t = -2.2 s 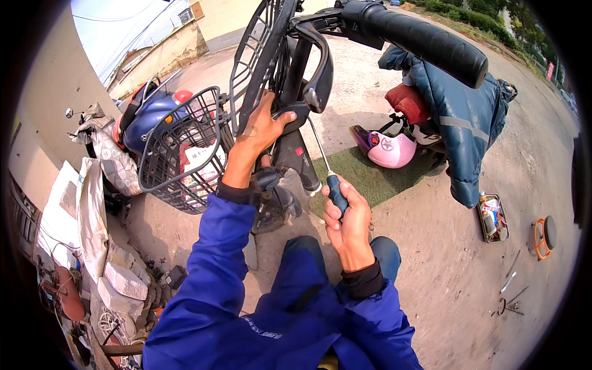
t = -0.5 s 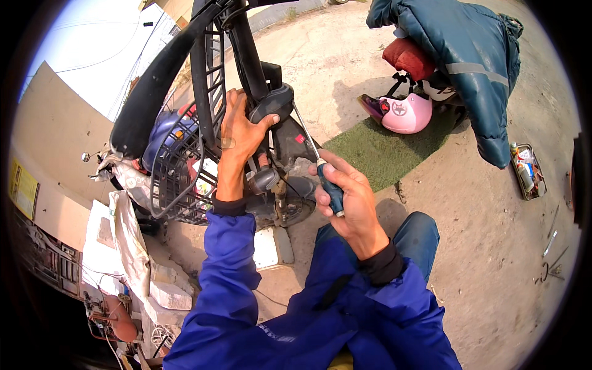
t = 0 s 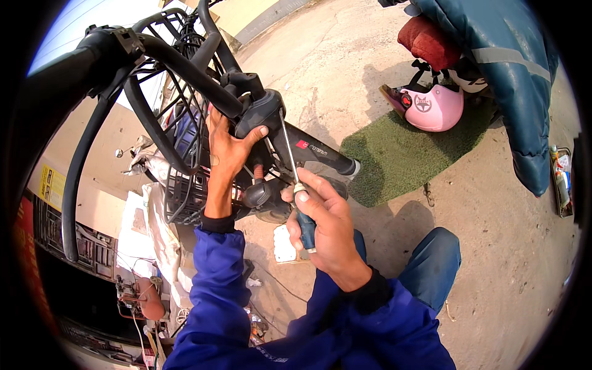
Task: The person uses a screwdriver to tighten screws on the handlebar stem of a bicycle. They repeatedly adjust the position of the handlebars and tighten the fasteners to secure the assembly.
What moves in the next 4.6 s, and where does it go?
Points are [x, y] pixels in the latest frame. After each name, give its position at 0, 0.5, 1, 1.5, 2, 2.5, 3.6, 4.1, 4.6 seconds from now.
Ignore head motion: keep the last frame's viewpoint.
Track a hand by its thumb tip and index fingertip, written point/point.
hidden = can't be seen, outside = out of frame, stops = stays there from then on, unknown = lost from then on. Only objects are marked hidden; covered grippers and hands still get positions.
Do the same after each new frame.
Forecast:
long screwdriver with blue handle: [299, 186] [317, 195] [333, 171] [333, 146] [330, 119] [312, 117] [313, 108] [356, 109] [357, 93]
left hand: [265, 132]/[243, 100] [267, 133]/[237, 104] [262, 131]/[218, 110] [261, 128]/[234, 109] [248, 130]/[226, 115] [221, 112]/[218, 95] [232, 82]/[234, 88] [224, 146]/[209, 126] [338, 191]/[341, 184]
right hand: [300, 193]/[295, 171] [323, 205]/[310, 183] [322, 192]/[323, 173] [321, 164]/[322, 148] [324, 140]/[327, 125] [298, 128]/[302, 115] [296, 125]/[301, 107] [343, 107]/[351, 88] [345, 101]/[349, 91]

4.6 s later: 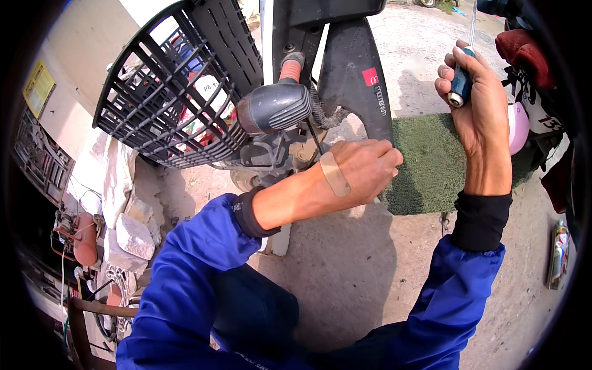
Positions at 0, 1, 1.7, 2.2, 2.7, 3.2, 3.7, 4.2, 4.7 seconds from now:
long screwdriver with blue handle: [469, 51] [416, 96] [502, 114] [476, 103] [409, 194] [380, 207] [377, 222] [366, 192] [375, 182]
small metal screw: hidden hidden hidden hidden [353, 146] [333, 112] [340, 120] [337, 70] [317, 38]
left hand: [382, 175]/[392, 165] [301, 113]/[305, 123] [409, 162]/[412, 158] [420, 157]/[422, 153] [351, 123]/[363, 124] [317, 103]/[330, 104] [328, 111]/[343, 113] [335, 106]/[365, 110] [331, 86]/[365, 92]
right hand: [454, 50]/[453, 46] [426, 47]/[411, 50] [503, 63]/[500, 72] [475, 108]/[459, 92] [406, 227]/[396, 218] [389, 244]/[376, 239] [388, 253]/[366, 250] [363, 229]/[361, 205] [379, 260]/[375, 224]

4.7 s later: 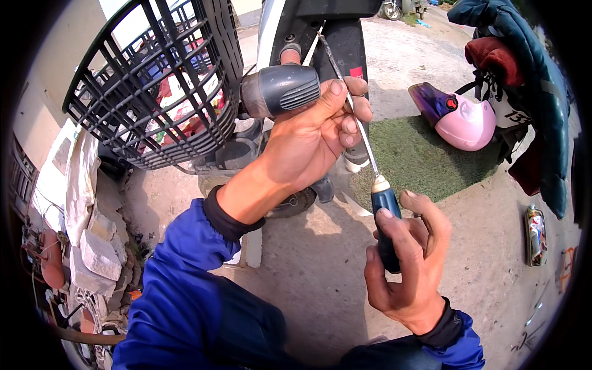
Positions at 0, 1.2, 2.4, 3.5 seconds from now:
long screwdriver with blue handle: [375, 169] [365, 118] [354, 106] [345, 108]
left hand: [328, 78]/[359, 86] [312, 59]/[352, 55] [315, 95]/[382, 100] [281, 77]/[370, 90]
right hand: [380, 250]/[381, 210] [362, 208]/[363, 179] [365, 186]/[351, 164] [337, 191]/[299, 184]

